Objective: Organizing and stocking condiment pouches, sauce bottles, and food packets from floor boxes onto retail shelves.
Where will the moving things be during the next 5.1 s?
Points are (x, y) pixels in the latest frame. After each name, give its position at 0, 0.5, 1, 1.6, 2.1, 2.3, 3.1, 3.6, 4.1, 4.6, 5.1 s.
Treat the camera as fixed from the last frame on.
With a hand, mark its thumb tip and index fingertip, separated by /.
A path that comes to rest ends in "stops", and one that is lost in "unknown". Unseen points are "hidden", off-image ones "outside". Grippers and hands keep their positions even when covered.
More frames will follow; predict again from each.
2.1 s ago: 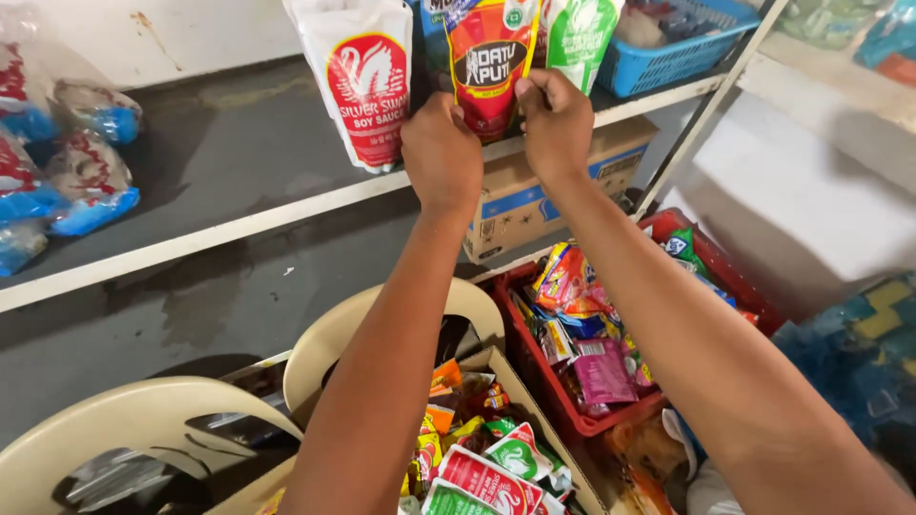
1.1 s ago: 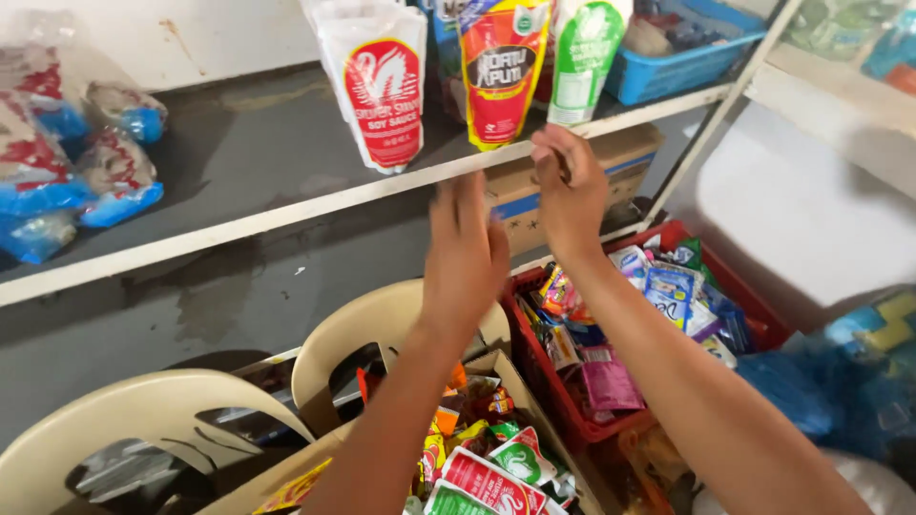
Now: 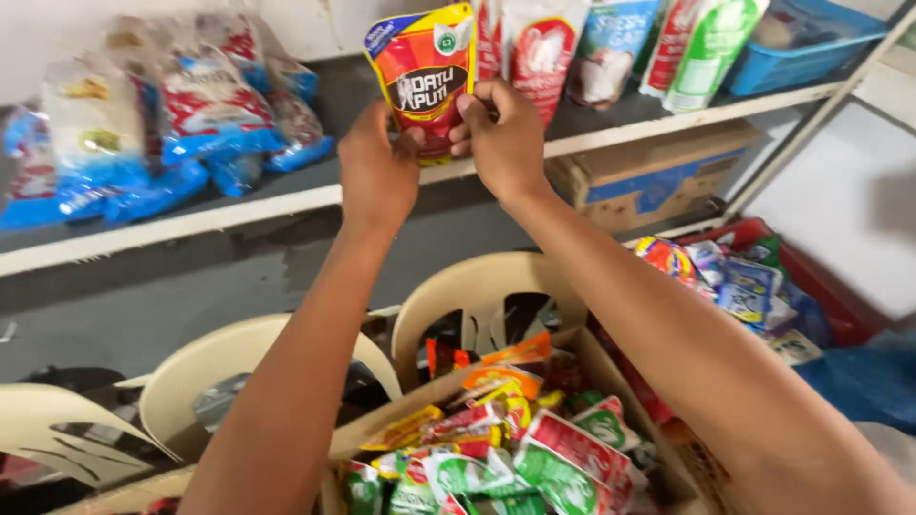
red and yellow Datu Puti pouch: (426, 86) (410, 20) (408, 35) (394, 16) (394, 16) (394, 10) outside stops
red and white Silver Swan soy sauce pouch: (670, 46) (670, 46) (670, 46) (670, 46) (670, 46) (670, 46) (670, 46) (670, 46) (670, 46) (657, 12) (650, 50)
green and white Silver Swan vinegar pouch: (711, 50) (711, 50) (711, 50) (711, 50) (711, 50) (711, 50) (711, 50) (711, 50) (707, 34) (697, 38) (708, 49)
left hand: (417, 130)/(403, 111) (410, 71)/(389, 59) (409, 77)/(391, 50) (398, 92)/(394, 69) (396, 91)/(394, 65) (395, 91)/(393, 63) (401, 88)/(402, 88) (532, 180)/(531, 152) (675, 63)/(680, 26) (660, 67)/(673, 24) (722, 70)/(723, 6)
right hand: (462, 97)/(460, 104) (435, 65)/(445, 50) (431, 85)/(437, 58) (413, 78)/(403, 71) (412, 86)/(399, 73) (412, 83)/(398, 71) (410, 69)/(396, 64) (554, 181)/(548, 160) (730, 62)/(749, 48) (689, 69)/(740, 46) (697, 68)/(747, 35)

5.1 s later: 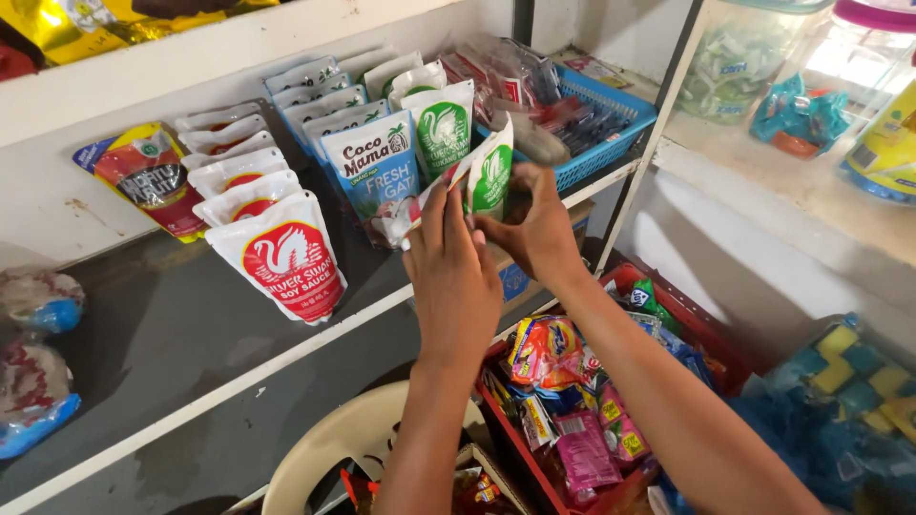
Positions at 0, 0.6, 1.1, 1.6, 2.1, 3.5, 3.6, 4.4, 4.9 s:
red and white Silver Swan soy sauce pouch: (429, 200) (424, 397) (404, 494) (257, 475) (188, 278) (164, 214) (164, 214) (158, 208) (78, 272)
green and white Silver Swan vinegar pouch: (491, 177) (478, 165) (456, 157) stops
left hand: (480, 239)/(452, 187) (396, 464)/(385, 418) outside/(375, 509) outside (157, 314)/(139, 302) (219, 285)/(218, 264) (218, 283)/(216, 262) (218, 278)/(207, 255) (212, 346)/(220, 320)
right hand: (472, 219)/(510, 173) (458, 205)/(496, 161) (463, 225)/(500, 185) (334, 477)/(325, 469) (243, 285)/(251, 278) (248, 258)/(221, 250) (250, 259)/(222, 250) (251, 255)/(239, 248) (229, 304)/(210, 300)

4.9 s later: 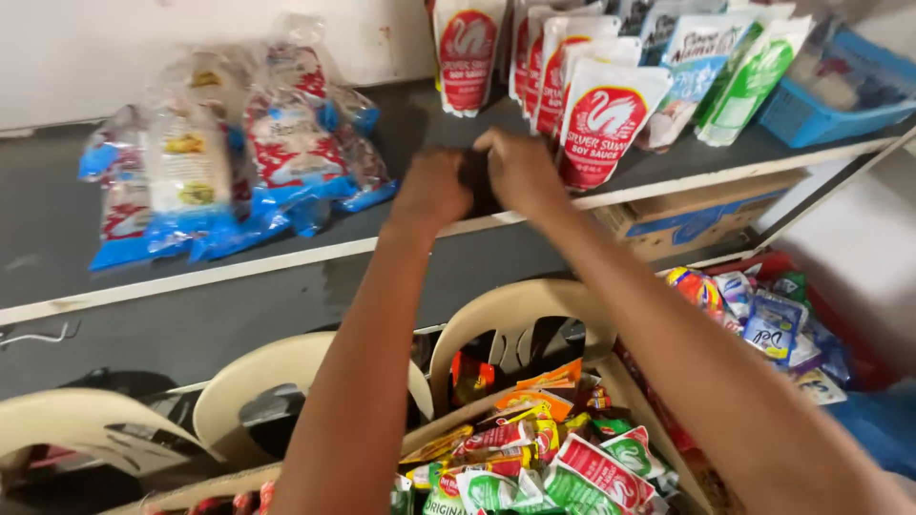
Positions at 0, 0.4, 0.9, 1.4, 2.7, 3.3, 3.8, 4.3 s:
left hand: (458, 182)/(466, 165) outside/(416, 488) outside outside outside outside outside outside
right hand: (492, 151)/(478, 142) (488, 448)/(479, 425) outside outside outside (477, 514)/(464, 494) outside outside

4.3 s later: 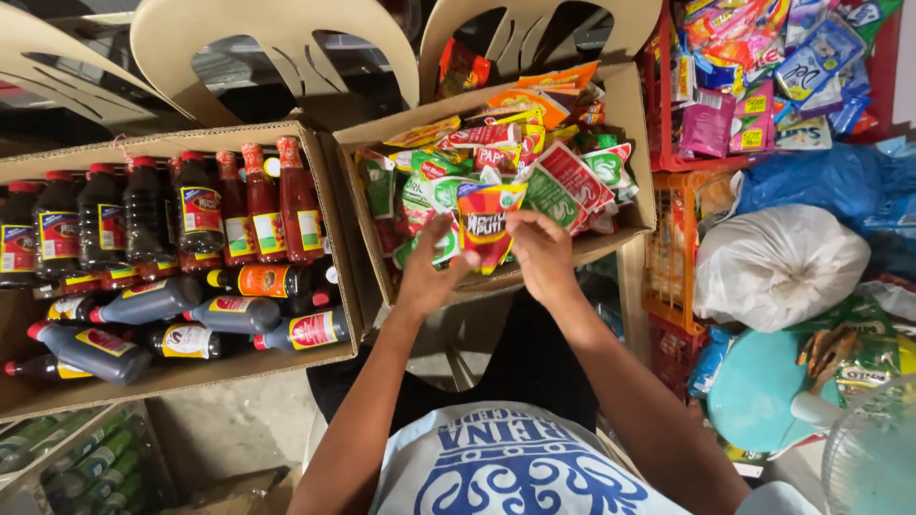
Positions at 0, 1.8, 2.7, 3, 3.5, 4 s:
red and yellow Datu Puti pouch: (487, 225) (498, 133) outside outside outside outside
right hand: (515, 224)/(513, 216) (510, 153)/(514, 130) outside outside outside outside

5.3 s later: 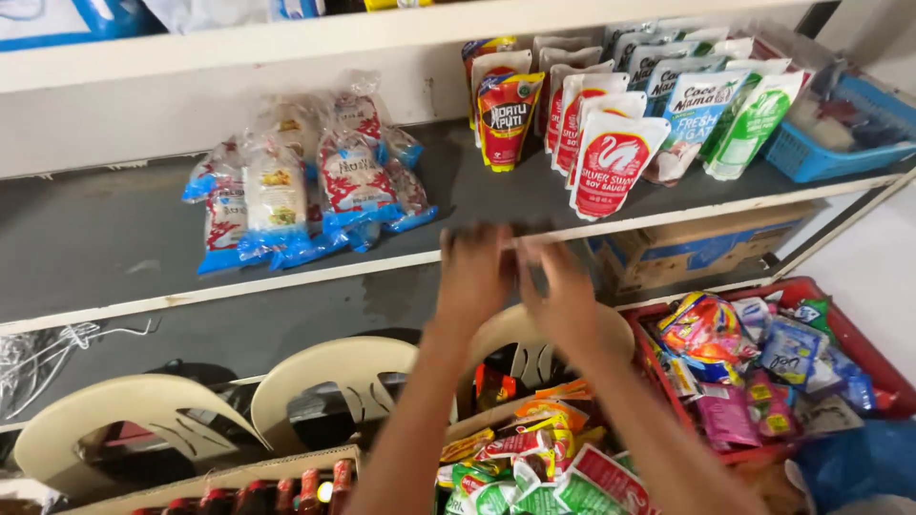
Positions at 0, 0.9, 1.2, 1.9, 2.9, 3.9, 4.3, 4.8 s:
green Del Monte Original sauce pouch: hidden (442, 507) (442, 507) (447, 483) outside outside outside outside
left hand: (509, 259)/(506, 238) outside outside outside/(422, 504) outside outside outside outside
right hand: (523, 271)/(523, 249) outside outside outside outside outside outside outside

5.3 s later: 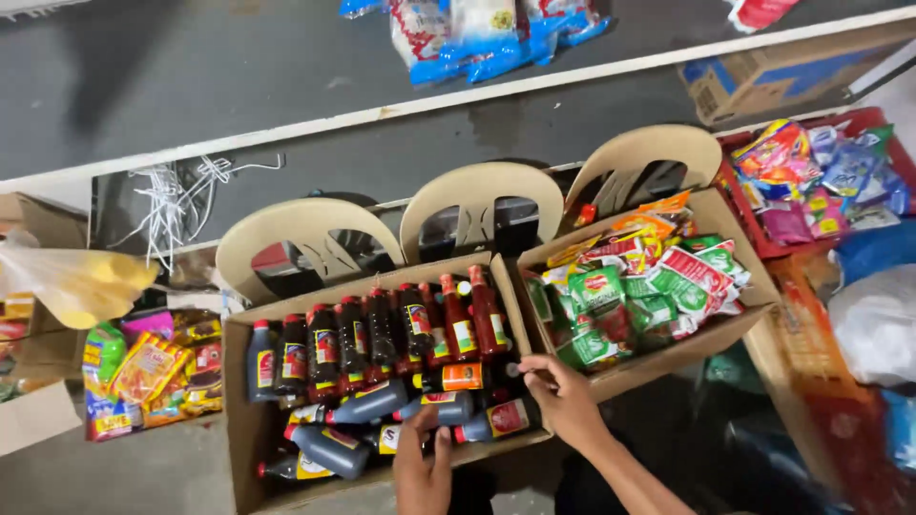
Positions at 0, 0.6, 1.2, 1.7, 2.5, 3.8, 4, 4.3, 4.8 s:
red, white and blue Relish vermicelli pack: (421, 31) (421, 31) (421, 31) outside (366, 3) (65, 95) outside outside outside
left hand: (443, 427)/(430, 406) (468, 414)/(452, 391) (434, 132)/(417, 114) (402, 20)/(366, 30) (385, 36)/(349, 11) (118, 135)/(69, 101) (56, 155)/(9, 130) outside outside
right hand: (525, 377)/(523, 365) (541, 334)/(536, 322) (495, 127)/(496, 114) (433, 82)/(439, 64) (448, 66)/(455, 64) (173, 118)/(175, 100) (104, 122)/(113, 98) (22, 129)/(38, 104) outside

